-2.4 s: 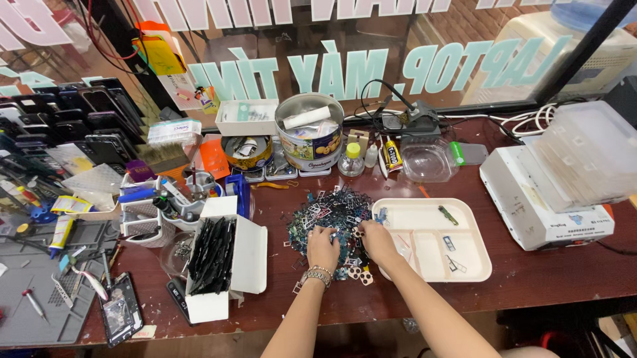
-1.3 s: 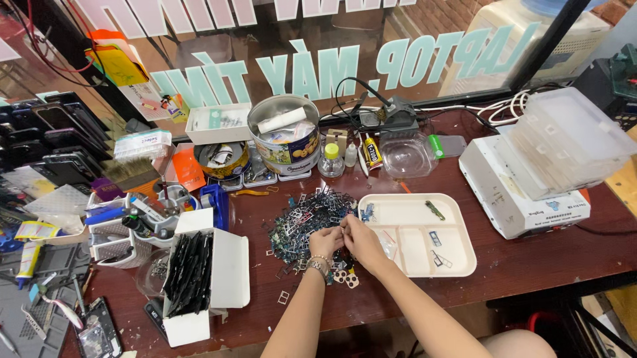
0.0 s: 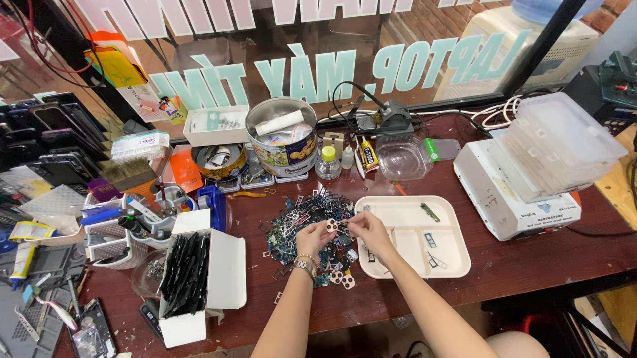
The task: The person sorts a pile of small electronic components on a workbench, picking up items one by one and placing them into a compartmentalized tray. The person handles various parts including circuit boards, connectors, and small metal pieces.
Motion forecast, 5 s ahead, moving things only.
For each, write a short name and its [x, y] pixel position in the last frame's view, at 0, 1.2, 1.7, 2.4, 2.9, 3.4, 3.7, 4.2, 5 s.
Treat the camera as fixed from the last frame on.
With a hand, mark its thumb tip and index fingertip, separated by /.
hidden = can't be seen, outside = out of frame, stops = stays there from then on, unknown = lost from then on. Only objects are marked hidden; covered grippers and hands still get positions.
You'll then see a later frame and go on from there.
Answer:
gold camera lens frame: [332, 226] [403, 239] stops
bunch of blue circuit boards: hidden hidden hidden hidden [325, 242] [332, 238] [329, 240] [343, 230] [361, 212]
left hand: [324, 222]/[329, 223] [355, 229]/[355, 225] [331, 244]/[331, 242] [319, 264]/[316, 253] [321, 245]/[320, 241] [312, 234]/[313, 235] [322, 240]/[309, 235] [338, 227]/[335, 226] [351, 220]/[350, 213]
right hand: [350, 226]/[351, 223] [413, 217]/[410, 215] [348, 264]/[346, 261] [328, 267]/[330, 254] [330, 245]/[331, 238] [336, 235]/[334, 230] [334, 236]/[333, 232] [347, 224]/[346, 219] [363, 208]/[365, 202]

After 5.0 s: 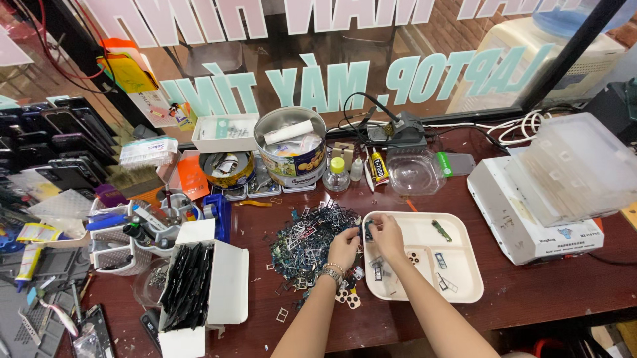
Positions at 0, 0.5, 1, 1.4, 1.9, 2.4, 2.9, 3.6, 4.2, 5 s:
red SIM tray: hidden hidden hidden [331, 232] [356, 227] [392, 236] [447, 262] stops
pale pink SIM tray: hidden hidden hidden hidden [344, 233] [378, 243] [437, 263] [388, 235] [348, 241] [346, 243]
left hand: [357, 237]/[357, 229] [304, 237]/[298, 228] [306, 237]/[303, 237] [329, 228]/[330, 228] [340, 230]/[339, 227] [378, 243]/[380, 237] [435, 261]/[438, 258] [388, 236]/[385, 233] [325, 261]/[324, 248] [326, 262]/[323, 248]
right hand: [371, 225]/[373, 218] [338, 242]/[337, 237] [334, 244]/[334, 239] [334, 231]/[333, 229] [359, 231]/[355, 225] [392, 235]/[389, 235] [447, 263]/[446, 260] [393, 239]/[389, 233] [350, 241]/[346, 236] [348, 242]/[344, 239]

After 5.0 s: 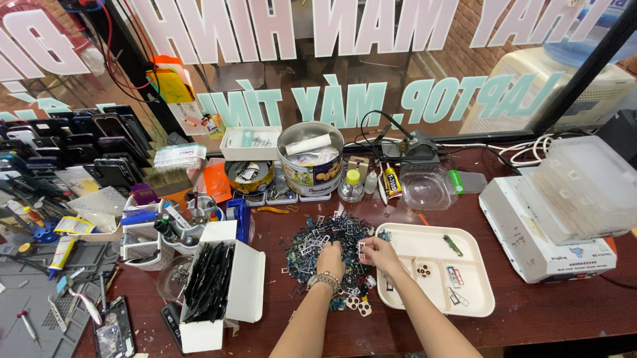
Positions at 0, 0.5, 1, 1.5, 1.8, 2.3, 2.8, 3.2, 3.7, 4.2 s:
pale pink SIM tray: [361, 248] [362, 247] [361, 245] [372, 250] [394, 261] hidden hidden hidden hidden hidden
left hand: [341, 264]/[339, 251] [342, 252]/[341, 249] [348, 247]/[349, 244] [369, 251]/[368, 250] [386, 260]/[387, 259] [363, 248]/[365, 247] [321, 244]/[319, 242] [323, 242]/[321, 242] [327, 242]/[322, 239] [342, 239]/[344, 242]
right hand: [363, 247]/[359, 244] [365, 243]/[361, 242] [365, 240]/[360, 239] [374, 243]/[371, 243] [397, 266]/[399, 268] [389, 260]/[385, 256] [364, 244]/[362, 243] [357, 246]/[354, 245] [355, 249]/[353, 248] [356, 236]/[353, 233]

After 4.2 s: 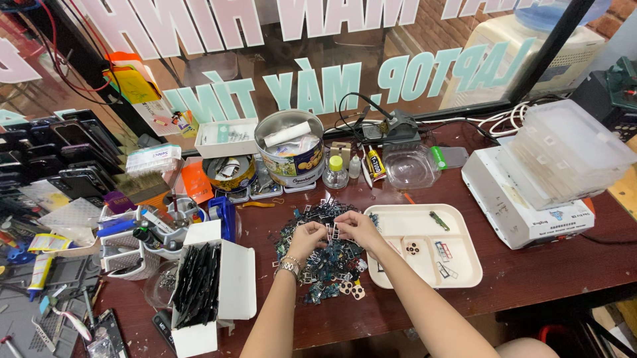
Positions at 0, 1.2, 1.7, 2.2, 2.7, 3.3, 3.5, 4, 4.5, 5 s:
silver SIM tray: [334, 232] [435, 244] [438, 249] stops
light purple SIM tray: hidden hidden hidden [361, 235] [355, 231] [356, 225] [362, 227] [378, 232] [392, 236] [437, 237]
left hand: [325, 228]/[327, 231] [408, 243]/[412, 239] [375, 231]/[380, 221] [311, 229]/[308, 225] [316, 222]/[312, 223] [350, 231]/[350, 225] [361, 240]/[361, 230] [369, 236]/[372, 219] [389, 237]/[387, 230] [419, 249]/[422, 239]
right hand: [339, 224]/[335, 221] [439, 242]/[436, 235] [382, 227]/[381, 227] [367, 226]/[365, 227] [357, 227]/[356, 227] [355, 227]/[350, 227] [364, 227]/[359, 228] [377, 229]/[373, 227] [396, 235]/[393, 231] [436, 238]/[437, 230]

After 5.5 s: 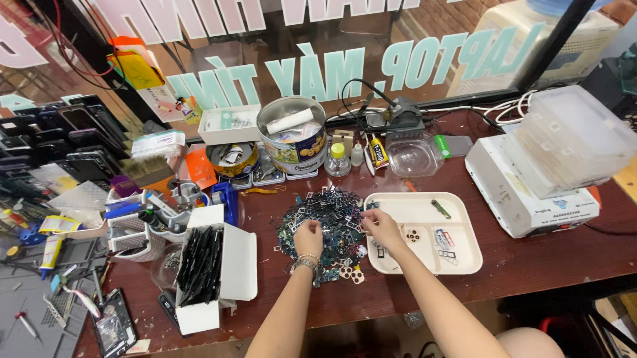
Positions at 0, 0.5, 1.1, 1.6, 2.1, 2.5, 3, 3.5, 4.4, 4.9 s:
white SIM tray: hidden hidden [324, 227] [333, 217] [341, 221] [375, 224] [383, 239] [392, 228] hidden hidden
silver SIM tray: hidden [309, 238] [321, 228] [322, 224] [336, 217] [355, 223] [363, 222] [386, 227] hidden hidden
left hand: [318, 225]/[318, 225] [314, 240]/[305, 235] [317, 222]/[318, 219] [315, 220]/[318, 216] [332, 215]/[335, 213] [350, 218]/[350, 219] [365, 228]/[365, 219] [382, 227]/[382, 224] [352, 225]/[352, 226] [337, 244]/[330, 240]
right hand: [365, 221]/[363, 216] [338, 235]/[335, 231] [329, 226]/[327, 227] [338, 220]/[335, 220] [343, 223]/[342, 223] [379, 220]/[379, 215] [388, 235]/[388, 232] [395, 225]/[395, 223] [374, 227]/[372, 224] [350, 240]/[346, 239]

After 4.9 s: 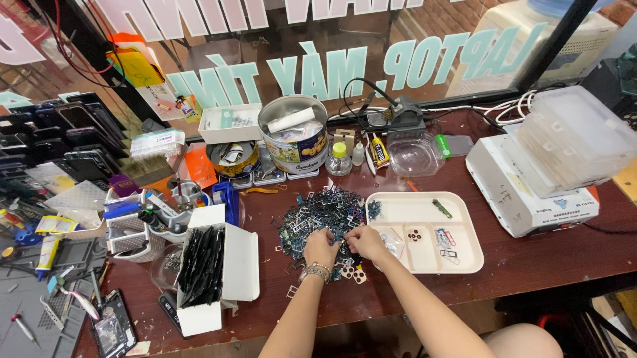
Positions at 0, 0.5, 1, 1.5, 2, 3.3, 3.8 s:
small teal circuit boards: [338, 237] [340, 238] [351, 224] [345, 229] [354, 219] [378, 208] [378, 208]
left hand: [338, 244]/[331, 240] [342, 244]/[335, 240] [329, 241]/[320, 238] [332, 229]/[331, 229] [344, 220]/[343, 219] [317, 230]/[316, 230] [346, 226]/[347, 222]
right hand: [350, 239]/[347, 239] [343, 240]/[344, 234] [353, 226]/[348, 218] [348, 228]/[348, 227] [353, 225]/[355, 219] [352, 242]/[354, 234] [352, 227]/[355, 226]

